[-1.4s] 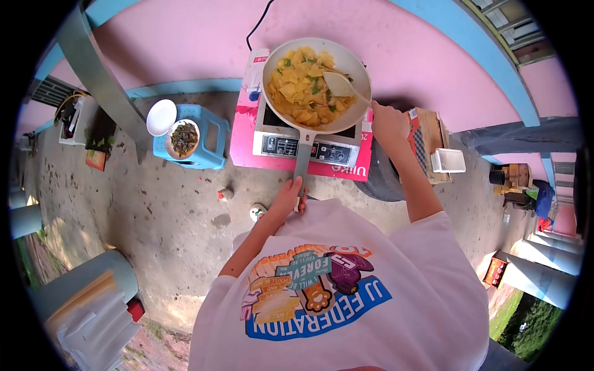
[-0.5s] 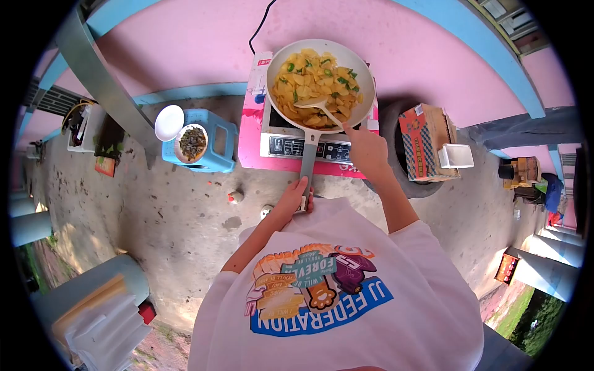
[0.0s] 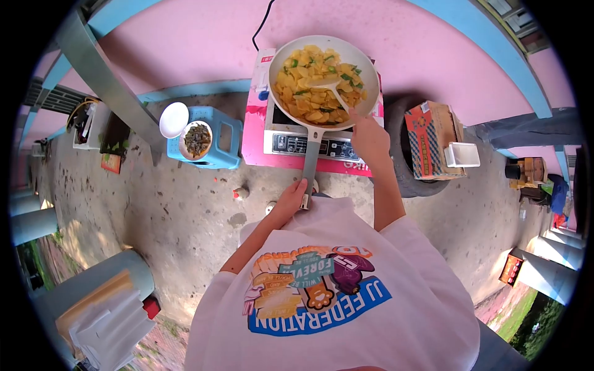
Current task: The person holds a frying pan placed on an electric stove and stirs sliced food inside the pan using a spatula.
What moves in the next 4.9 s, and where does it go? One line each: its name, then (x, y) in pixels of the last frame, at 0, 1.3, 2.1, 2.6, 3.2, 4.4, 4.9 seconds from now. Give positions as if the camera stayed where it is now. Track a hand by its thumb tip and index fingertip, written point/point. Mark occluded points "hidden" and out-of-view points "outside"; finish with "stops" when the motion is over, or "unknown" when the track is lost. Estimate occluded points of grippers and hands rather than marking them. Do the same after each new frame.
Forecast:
cream spatula: (336, 94) (317, 78) (313, 79) (310, 79) (319, 76) (329, 101) (340, 97)
right hand: (357, 131)/(350, 115) (351, 84)/(350, 82) (334, 69)/(331, 68) (332, 68)/(328, 67) (362, 70)/(359, 70) (376, 109)/(373, 110) (379, 96)/(377, 98)

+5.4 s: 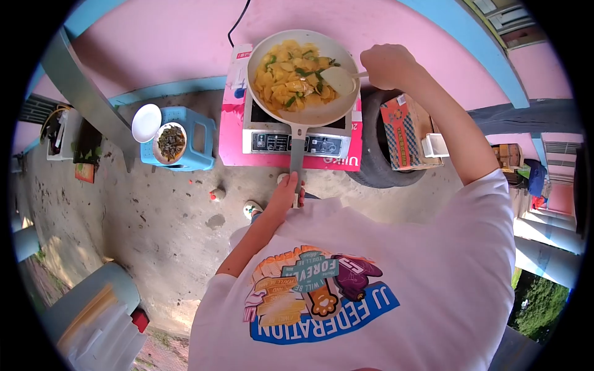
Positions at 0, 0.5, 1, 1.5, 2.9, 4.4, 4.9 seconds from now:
cream spatula: (351, 78) (341, 73) (361, 74) (314, 81) (337, 45) (324, 42) (294, 52)
right hand: (375, 67)/(372, 64) (351, 80)/(350, 81) (375, 59)/(377, 59) (342, 94)/(346, 94) (360, 52)/(361, 50) (349, 60)/(346, 57) (334, 53)/(319, 48)

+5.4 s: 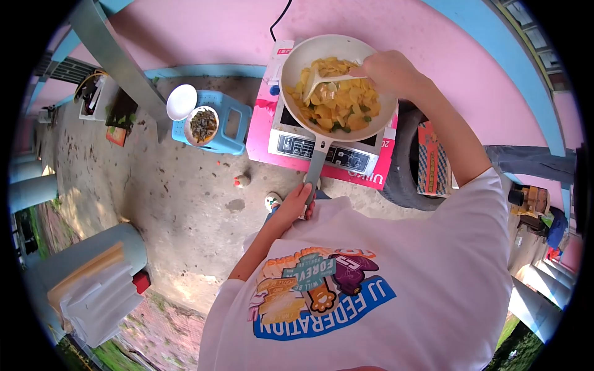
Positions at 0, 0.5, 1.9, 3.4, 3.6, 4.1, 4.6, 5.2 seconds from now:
cream spatula: (329, 80) (343, 101) (330, 112) (395, 89) (387, 93) (358, 86) (376, 94) (362, 114)
right hand: (376, 78)/(357, 75) (394, 110)/(386, 107) (358, 105)/(363, 108) (411, 71)/(413, 75) (406, 82)/(407, 87) (398, 110)/(400, 110) (391, 93)/(397, 95) (408, 150)/(399, 134)

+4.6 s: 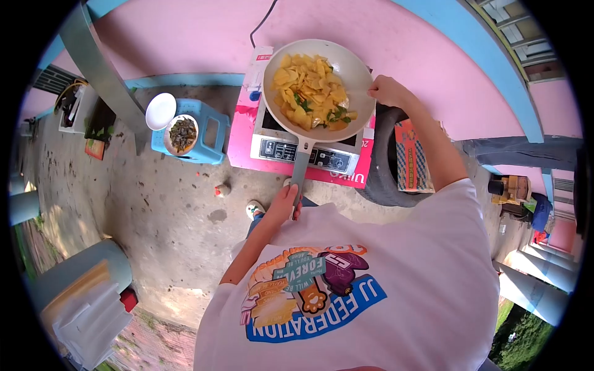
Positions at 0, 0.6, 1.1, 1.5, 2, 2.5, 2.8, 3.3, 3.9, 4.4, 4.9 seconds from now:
cream spatula: (355, 95) (345, 113) (330, 107) (351, 131) (348, 125) (315, 101) (374, 104) (308, 65) (360, 132) (346, 113) (357, 116)
right hand: (370, 93)/(376, 94) (391, 144)/(382, 130) (335, 145)/(334, 140) (376, 160)/(373, 151) (374, 156)/(371, 146) (328, 137)/(329, 132) (398, 128)/(396, 125) (350, 89)/(336, 82) (397, 149)/(386, 141) (376, 132)/(367, 120) (386, 148)/(380, 136)

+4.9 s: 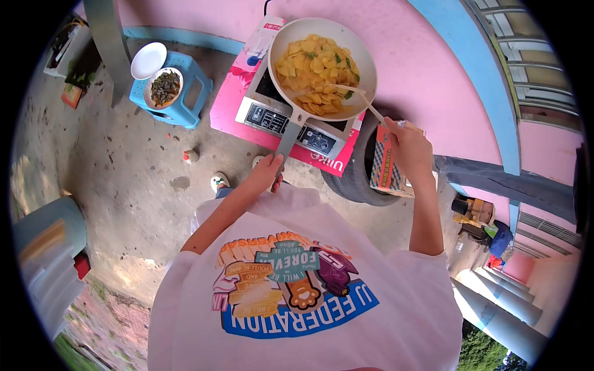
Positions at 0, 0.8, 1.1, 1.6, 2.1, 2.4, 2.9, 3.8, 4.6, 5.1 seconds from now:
cream spatula: (364, 98) (344, 101) (340, 105) (347, 96) (347, 99) (353, 92) (351, 84) (338, 85) (335, 86) (336, 95)
right hand: (386, 136)/(382, 123) (376, 142)/(373, 126) (370, 143)/(366, 128) (383, 135)/(378, 121) (397, 113)/(385, 105) (399, 102)/(384, 95) (397, 91)/(383, 85) (380, 93)/(372, 88) (374, 89)/(366, 86) (371, 86)/(365, 85)

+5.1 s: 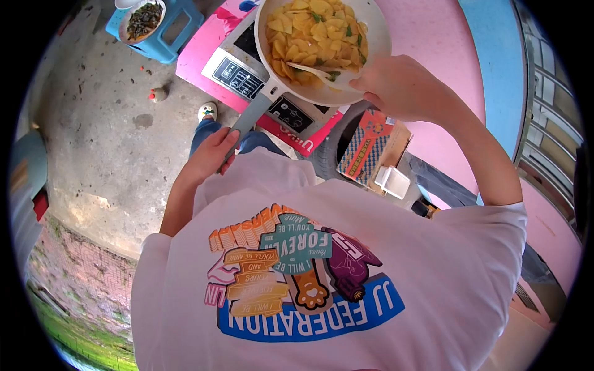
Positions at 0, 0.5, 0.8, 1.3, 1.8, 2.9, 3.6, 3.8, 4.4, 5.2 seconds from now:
cream spatula: (329, 82) (353, 61) (329, 80) (353, 88) (353, 68) (403, 82) (390, 70) (371, 91) (351, 46) (374, 84)
white frying pan with grey handle: (322, 47) (323, 46) (324, 45) (330, 43) (331, 41) (336, 44) (334, 43) (331, 42) (327, 39) (320, 35)
right hand: (381, 88)/(372, 83) (412, 97)/(402, 89) (343, 138)/(338, 110) (379, 148)/(377, 119) (398, 108)/(392, 98) (433, 85)/(436, 95) (431, 97)/(424, 92) (414, 94)/(417, 99) (375, 93)/(374, 79) (396, 125)/(396, 110)

